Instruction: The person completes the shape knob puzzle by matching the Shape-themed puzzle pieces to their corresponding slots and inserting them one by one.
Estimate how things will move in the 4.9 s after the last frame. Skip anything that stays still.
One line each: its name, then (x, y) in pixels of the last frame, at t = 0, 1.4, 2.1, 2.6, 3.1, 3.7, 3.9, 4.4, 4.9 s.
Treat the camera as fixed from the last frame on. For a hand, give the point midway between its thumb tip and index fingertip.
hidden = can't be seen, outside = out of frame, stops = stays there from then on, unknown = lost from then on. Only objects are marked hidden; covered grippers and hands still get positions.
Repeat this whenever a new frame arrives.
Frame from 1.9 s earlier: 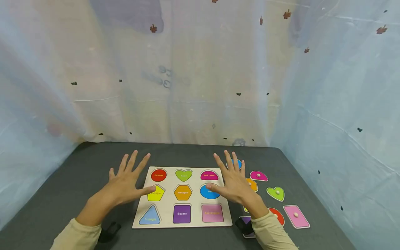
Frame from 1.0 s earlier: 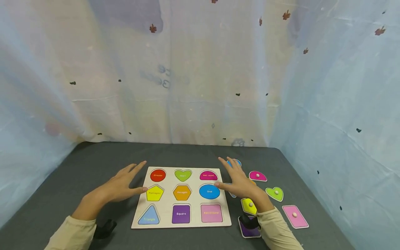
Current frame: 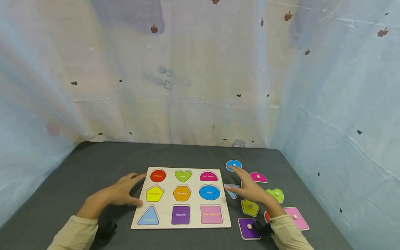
red circle knob puzzle piece: (271, 217) (271, 217) (271, 217) (274, 221) (274, 220) (261, 207) (258, 204) (247, 196) (242, 192)
right hand: (226, 178) (257, 196) (272, 220) (270, 221) (272, 221) (259, 209) (256, 205) (245, 197) (240, 193)

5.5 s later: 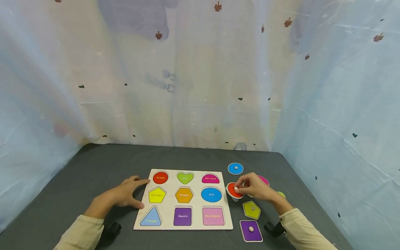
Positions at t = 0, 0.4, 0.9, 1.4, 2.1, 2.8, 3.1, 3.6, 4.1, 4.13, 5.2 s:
red circle knob puzzle piece: (235, 190) (228, 188) (218, 187) (210, 185) (200, 182) (188, 180) (182, 181) (172, 181) (164, 180) (164, 180) (160, 178)
right hand: (233, 192) (225, 190) (215, 188) (207, 186) (197, 183) (184, 179) (179, 180) (169, 181) (161, 180) (161, 179) (157, 178)

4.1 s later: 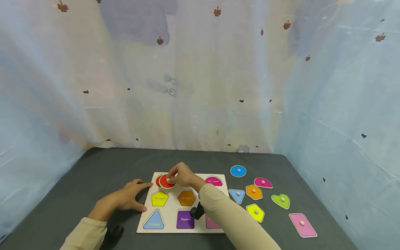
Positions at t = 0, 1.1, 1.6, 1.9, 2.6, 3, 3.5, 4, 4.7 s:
right hand: (164, 182) (159, 181) (160, 181) (160, 182) (160, 182) (159, 179) (164, 176) (177, 172) (192, 172)

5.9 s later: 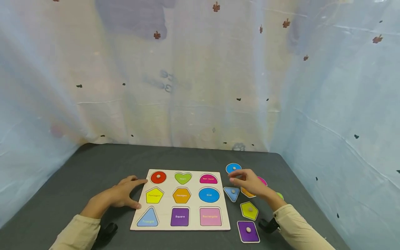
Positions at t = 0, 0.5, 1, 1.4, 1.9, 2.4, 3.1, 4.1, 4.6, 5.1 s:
green heart knob puzzle piece: (279, 197) (279, 197) (279, 197) (279, 197) (275, 200) (274, 200) (274, 201) (262, 192) (253, 191) (246, 189)
right hand: (227, 180) (247, 182) (261, 186) (271, 197) (273, 200) (274, 201) (274, 201) (261, 191) (253, 190) (246, 188)

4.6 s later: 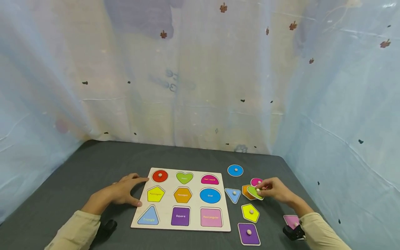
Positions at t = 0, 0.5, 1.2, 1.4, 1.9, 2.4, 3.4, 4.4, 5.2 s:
green heart knob puzzle piece: (256, 192) (248, 190) (237, 186) (235, 185) (226, 182) (218, 182) (206, 178) (194, 176) (190, 175)
right hand: (255, 192) (247, 190) (237, 186) (233, 185) (225, 183) (218, 182) (204, 178) (192, 176) (189, 175)

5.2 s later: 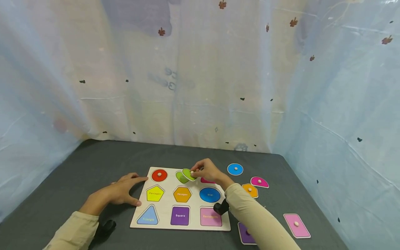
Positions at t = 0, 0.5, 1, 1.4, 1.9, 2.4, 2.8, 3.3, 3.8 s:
right hand: (188, 174) (185, 175) (182, 176) (181, 177) (181, 178) (180, 176) (183, 174) (191, 171) (201, 168)

